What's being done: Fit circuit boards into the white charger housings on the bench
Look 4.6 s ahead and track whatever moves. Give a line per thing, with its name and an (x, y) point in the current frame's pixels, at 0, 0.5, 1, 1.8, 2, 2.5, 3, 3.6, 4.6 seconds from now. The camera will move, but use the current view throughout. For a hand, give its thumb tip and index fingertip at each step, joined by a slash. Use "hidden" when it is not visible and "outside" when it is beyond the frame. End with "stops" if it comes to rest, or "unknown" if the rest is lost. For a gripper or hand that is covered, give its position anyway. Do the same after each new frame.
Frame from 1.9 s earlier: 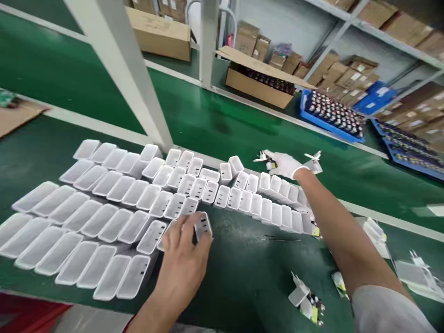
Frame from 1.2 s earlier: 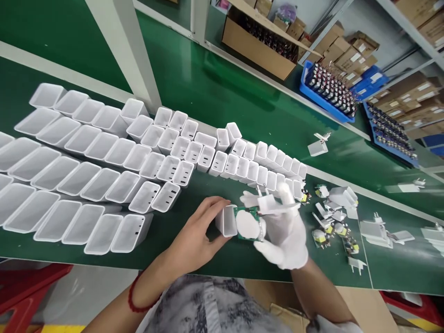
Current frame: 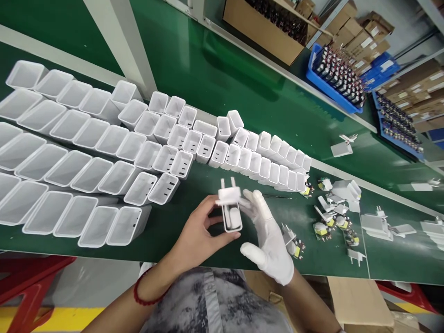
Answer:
white charger housing: (232, 218) (232, 230) (236, 230) (241, 226) (248, 216) (276, 210) (310, 104) (360, 138) (360, 138)
circuit board with white plug cap: (232, 213) (236, 219) (236, 220) (240, 212) (259, 208) (279, 181) (333, 81) (369, 138) (369, 138)
white charger housing: (219, 154) (219, 154) (219, 154) (219, 154) (219, 154) (219, 154) (219, 154) (219, 154) (216, 182)
circuit board with white plug cap: (307, 188) (307, 188) (307, 188) (307, 188) (307, 188) (307, 188) (307, 188) (307, 188) (346, 209)
left hand: (236, 230)/(232, 200) (233, 234)/(237, 203) (229, 224)/(235, 200) (238, 216)/(242, 204) (251, 220)/(246, 196) (242, 227)/(247, 206) (226, 218)/(231, 202) (227, 204)/(230, 190) (221, 203)/(224, 174)
right hand: (245, 250)/(258, 192) (234, 224)/(227, 196) (233, 222)/(224, 202) (240, 226)/(227, 204) (243, 225)/(244, 196) (282, 195)/(258, 184) (300, 116)/(305, 106) (312, 123)/(320, 116) (355, 208)/(338, 179)

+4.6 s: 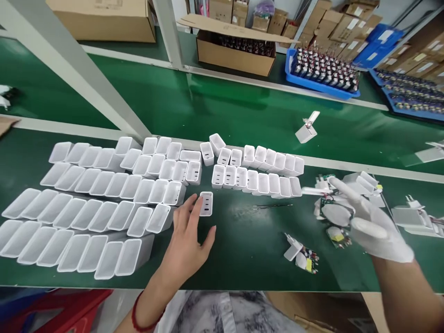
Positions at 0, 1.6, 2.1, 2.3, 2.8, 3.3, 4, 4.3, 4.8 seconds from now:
white charger housing: (205, 203) (222, 233) (223, 232) (223, 232) (224, 230) (222, 229) (220, 245) (223, 244) (222, 241)
circuit board with white plug cap: (335, 212) hidden hidden hidden (220, 228) (222, 224) (214, 234) (219, 232) (218, 229)
left hand: (210, 223)/(206, 197) (224, 239)/(226, 215) (223, 238)/(226, 213) (223, 237)/(226, 212) (224, 237)/(227, 211) (229, 234)/(222, 209) (215, 231)/(223, 215) (216, 233)/(224, 214) (213, 231)/(220, 212)

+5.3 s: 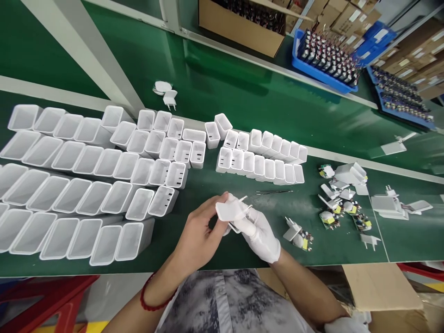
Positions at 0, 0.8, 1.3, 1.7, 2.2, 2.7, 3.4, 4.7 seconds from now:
white charger housing: (235, 223) (265, 208) (242, 210) (230, 218) (234, 213) (251, 211) (233, 231) (212, 187)
circuit board with white plug cap: (233, 212) (270, 179) (254, 197) (228, 214) (239, 214) (261, 185) (224, 216) (174, 181)
left hand: (228, 212)/(231, 196) (234, 219)/(240, 206) (235, 226)/(229, 197) (202, 223)/(202, 212) (202, 221)/(204, 212) (234, 216)/(238, 208) (238, 235)/(238, 204) (210, 175)/(209, 174)
right hand: (233, 217)/(221, 200) (275, 191)/(254, 182) (249, 210)/(246, 189) (235, 219)/(231, 201) (239, 215)/(238, 199) (254, 198)/(241, 192) (234, 228)/(219, 213) (268, 236)/(242, 210)

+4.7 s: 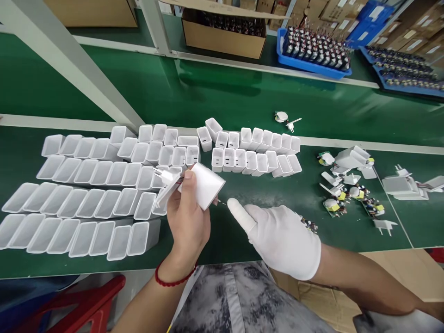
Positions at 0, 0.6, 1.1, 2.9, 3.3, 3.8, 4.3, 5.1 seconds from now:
white charger housing: (206, 185) (213, 187) (220, 183) (339, 126) stops
circuit board with white plug cap: (173, 183) (180, 182) (191, 177) (339, 121) stops
metal tweezers: hidden hidden (250, 186) (265, 181) stops
white charger housing: (214, 128) (214, 128) (214, 128) (215, 126) (212, 128) (205, 111) (209, 203) (222, 210)
circuit board with white plug cap: (281, 117) (281, 117) (281, 117) (339, 102) (352, 112) (350, 142) (227, 201) (197, 203)
left hand: (192, 170)/(196, 171) (199, 169)/(203, 163) (217, 169)/(205, 154) (218, 126)/(213, 115) (213, 120)/(207, 118) (194, 108)/(197, 105) (208, 202)/(202, 200) (219, 217)/(219, 194)
right hand: (258, 223)/(231, 201) (265, 229)/(234, 213) (261, 192)/(256, 188) (328, 113)/(333, 103) (344, 131)/(319, 116) (349, 164)/(317, 131) (249, 213)/(242, 186) (229, 216)/(228, 204)

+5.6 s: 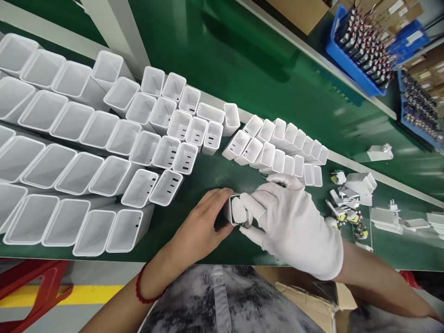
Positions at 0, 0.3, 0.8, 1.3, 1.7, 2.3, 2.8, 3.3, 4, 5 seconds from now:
white charger housing: (232, 211) (233, 209) (233, 208) (235, 208) (236, 209) (253, 226) (257, 231) (266, 232) (264, 233) (401, 160)
circuit board with white plug cap: (240, 210) (238, 208) (237, 208) (238, 207) (241, 204) (262, 220) (261, 219) (266, 221) (258, 219) outside
left hand: (231, 218)/(237, 193) (230, 217)/(238, 193) (228, 218)/(238, 193) (228, 217)/(238, 192) (236, 218)/(239, 192) (245, 216)/(248, 195) (244, 218)/(248, 199) (242, 213)/(247, 193) (237, 198)/(239, 189) (260, 199)/(261, 186)
right hand: (242, 218)/(251, 207) (243, 218)/(249, 206) (246, 214)/(251, 213) (239, 216)/(241, 206) (261, 231)/(255, 203) (247, 231)/(243, 230) (247, 230)/(243, 229) (250, 223)/(236, 196) (253, 237)/(253, 197) (353, 159)/(341, 146)

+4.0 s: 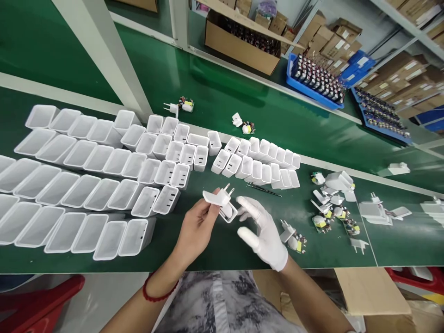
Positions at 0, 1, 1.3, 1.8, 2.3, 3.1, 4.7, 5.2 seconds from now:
white charger housing: (228, 212) (291, 172) (301, 141) (358, 155) stops
circuit board with white plug cap: (221, 202) (315, 156) (311, 130) (366, 147) stops
white charger housing: (221, 161) (221, 161) (221, 161) (219, 161) (220, 193) (230, 216) (228, 215) (231, 213)
circuit board with white plug cap: (248, 128) (248, 128) (248, 128) (298, 121) (326, 108) (246, 220) (231, 207) (228, 203)
left hand: (220, 200)/(224, 195) (240, 200)/(241, 190) (225, 184)/(229, 169) (222, 173)/(222, 167) (224, 204)/(223, 201) (229, 227)/(227, 202) (222, 221)/(229, 206) (227, 207)/(233, 197)
right hand: (234, 229)/(233, 198) (302, 159)/(296, 151) (304, 134)/(307, 131) (287, 145)/(277, 132) (300, 127)/(302, 127) (246, 237)/(249, 212) (231, 223)/(224, 200) (304, 145)/(312, 138)

